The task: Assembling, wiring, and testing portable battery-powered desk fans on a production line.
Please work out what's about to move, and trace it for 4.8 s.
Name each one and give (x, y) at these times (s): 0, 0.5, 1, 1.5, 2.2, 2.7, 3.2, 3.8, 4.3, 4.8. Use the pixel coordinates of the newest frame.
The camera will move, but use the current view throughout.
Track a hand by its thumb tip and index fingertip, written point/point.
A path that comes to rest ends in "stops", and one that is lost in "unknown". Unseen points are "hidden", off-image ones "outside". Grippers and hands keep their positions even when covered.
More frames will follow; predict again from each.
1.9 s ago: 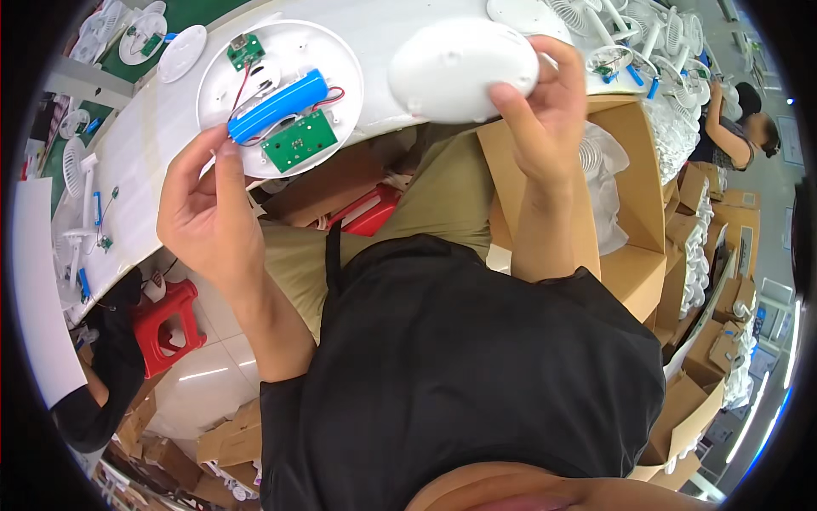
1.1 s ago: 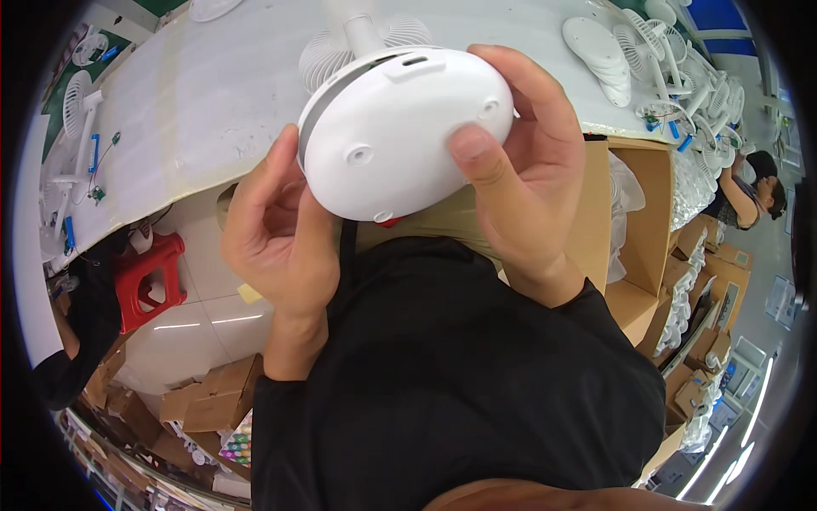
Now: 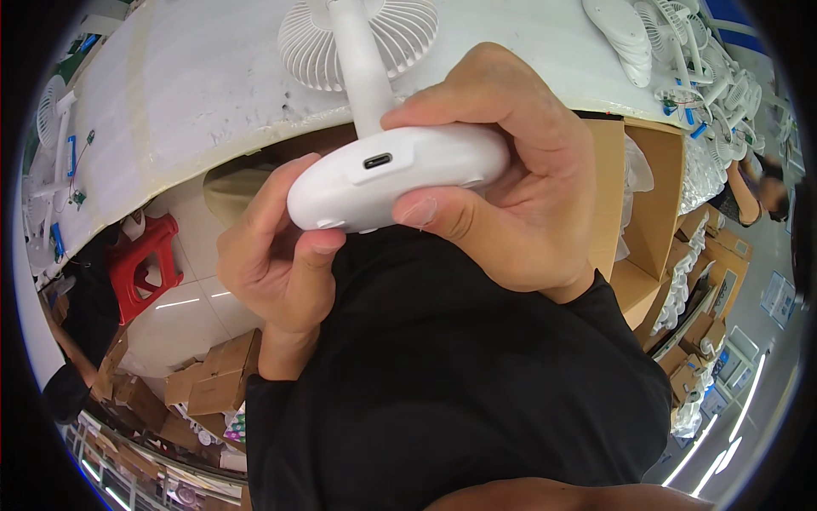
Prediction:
white desk fan with dial and display: (364, 89) (431, 61) (553, 215) (532, 251) (506, 244) (549, 209) (360, 17) (236, 22) (255, 9) (285, 115)
round white base cover: (396, 189) (342, 187) (381, 341) (372, 358) (284, 373) (386, 347) hidden hidden hidden hidden
left hand: (335, 227)/(300, 154) (184, 113)/(267, 118) (209, 419)/(353, 282) (222, 453)/(351, 359) (94, 365)/(211, 337) (317, 351)/(396, 322) (183, 75)/(201, 99) (140, 111)/(152, 120) (134, 129)/(156, 140) (109, 303)/(143, 299)
right hand: (403, 219)/(385, 119) (404, 197)/(390, 97) (421, 315)/(338, 164) (407, 348)/(324, 174) (345, 392)/(234, 178) (390, 360)/(323, 139) (442, 178)/(387, 116) outside (583, 1)/outside (327, 291)/(267, 209)

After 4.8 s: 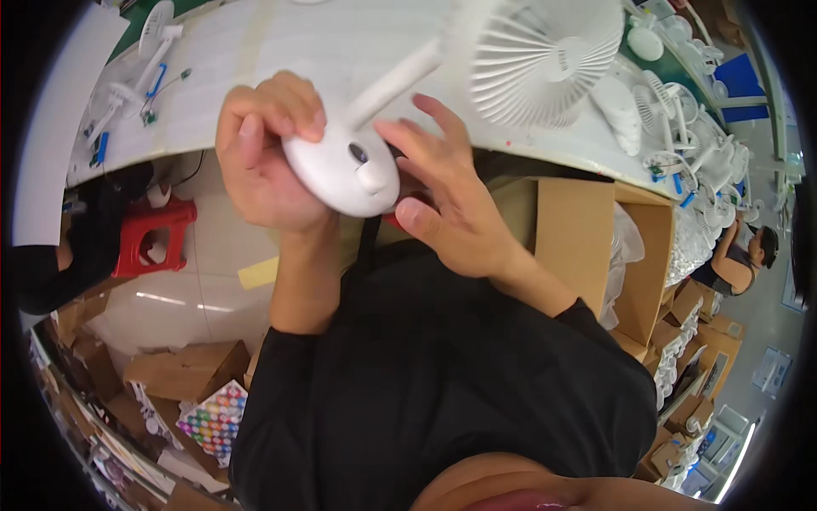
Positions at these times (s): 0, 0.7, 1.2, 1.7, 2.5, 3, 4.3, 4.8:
white desk fan with dial and display: (428, 77) (478, 147) (463, 142) (455, 168) (424, 183) (433, 191) (434, 212) (410, 96)
round white base cover: hidden (368, 214) (374, 187) (354, 215) (325, 231) (331, 236) hidden hidden
left hand: (240, 127)/(276, 136) (322, 125)/(375, 129) (343, 118)/(379, 133) (327, 140)/(362, 164) (268, 139)/(319, 169) (281, 145)/(326, 179) (239, 140)/(307, 167) (302, 121)/(312, 129)
right hand: (391, 199)/(379, 132) (383, 224)/(362, 122) (400, 209)/(367, 134) (374, 244)/(353, 154) (363, 261)/(335, 173) (360, 270)/(342, 166) (363, 304)/(325, 186) (377, 239)/(368, 180)

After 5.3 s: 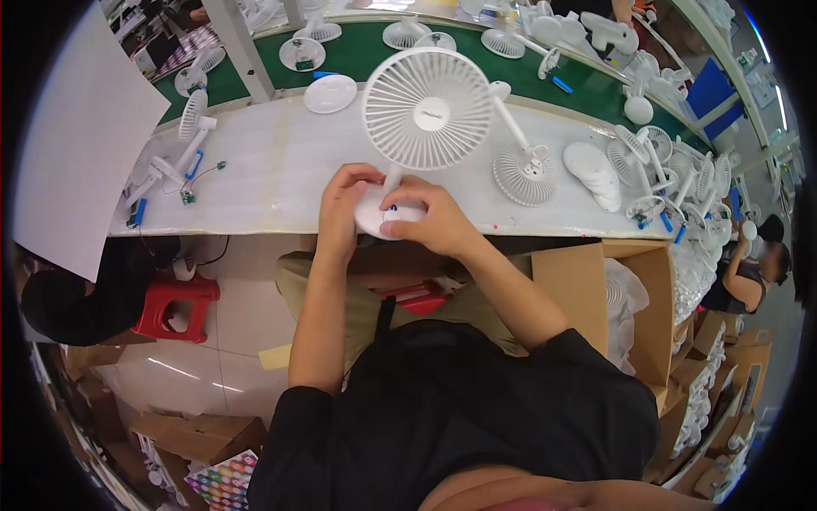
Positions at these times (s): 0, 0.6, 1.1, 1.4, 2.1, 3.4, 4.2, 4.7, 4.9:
white desk fan with dial and display: (415, 141) (375, 127) (369, 125) (347, 131) (242, 101) stops
white fan with exposed motor and dangling battery: (520, 151) (520, 151) (520, 151) (520, 151) (513, 144) (514, 108) (493, 160) (536, 166) (536, 166)
left hand: (350, 186)/(363, 175) (375, 147)/(373, 140) (369, 141)/(368, 132) (356, 138)/(354, 131) (254, 116)/(251, 114) (340, 183)/(337, 161) (377, 144)/(383, 124) (369, 168)/(373, 149) (377, 178)/(380, 161)
right hand: (387, 230)/(382, 208) (379, 190)/(376, 170) (378, 186)/(372, 169) (503, 127)/(498, 108) (522, 160)/(526, 139) (525, 89)/(535, 90) (467, 145)/(466, 135) (546, 82)/(551, 78) (568, 56)/(572, 47)

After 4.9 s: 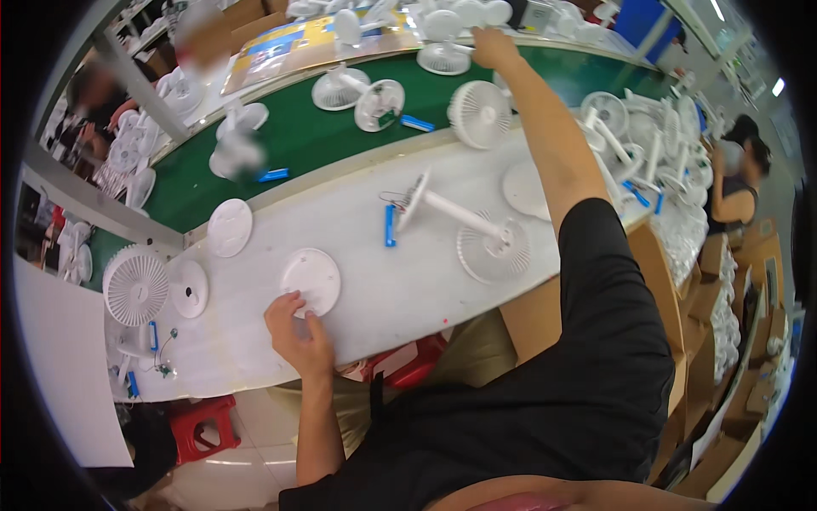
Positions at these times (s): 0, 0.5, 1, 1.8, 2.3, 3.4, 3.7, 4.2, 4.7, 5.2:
assembled white desk fan: (483, 112) (483, 112) (483, 112) (483, 112) (483, 112) (472, 90) (350, 295) (229, 449) (138, 486) (136, 461)
white fan with open base: (449, 56) (382, 69) (336, 126) (636, 117) (636, 138) hidden hidden hidden hidden hidden
white fan with open base: (359, 95) (359, 95) (282, 139) (585, 77) (591, 119) hidden hidden hidden hidden hidden
left hand: (308, 318)/(302, 303) (312, 316)/(308, 302) (304, 313)/(306, 305) (303, 306)/(304, 298) (304, 309)/(304, 299) (305, 309)/(299, 297) (290, 336)/(265, 323) (257, 451)/(247, 440) (149, 483)/(155, 478) (151, 449)/(151, 447)
right hand: (477, 52)/(478, 38) (396, 64)/(398, 51) (302, 135)/(312, 120) (543, 75)/(544, 61) (627, 152)/(630, 145) (545, 55)/(511, 44) (489, 269)/(388, 148) (306, 362)/(278, 333) (378, 269)/(371, 267) (382, 259)/(371, 256)

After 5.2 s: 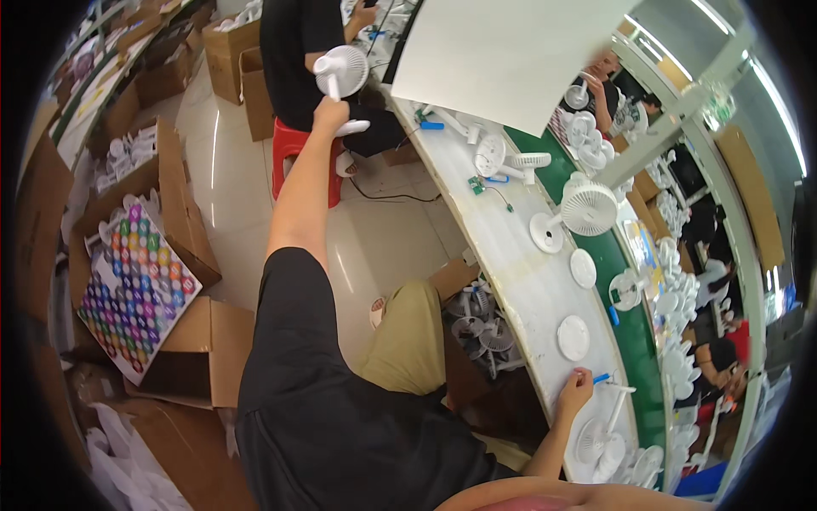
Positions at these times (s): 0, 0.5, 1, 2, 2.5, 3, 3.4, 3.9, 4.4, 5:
white fan with exposed motor and dangling battery: (605, 432) (611, 414) (644, 394) (467, 210) (412, 230) (352, 140) (368, 104) (366, 106) (334, 91) hidden
assembled white desk fan: (341, 83) (335, 107) (345, 106) (371, 38) (371, 38) hidden hidden hidden hidden hidden
left hand: (340, 109)/(337, 108) (335, 135)/(331, 139) (337, 124)/(341, 122) (357, 117)/(347, 106) (379, 258)/(388, 222) (343, 135)/(347, 141) (366, 93)/(364, 100) (359, 91)/(355, 96) (332, 77)/(339, 79) (514, 243)/(520, 237)
right hand: (577, 378)/(577, 370) (599, 419)/(619, 405) (638, 400)/(643, 391) (470, 183)/(461, 173) (424, 200)/(413, 196) (611, 357)/(609, 344) (595, 384)/(599, 375) (554, 267)/(555, 263) (536, 239)/(542, 237) (539, 237)/(546, 238)

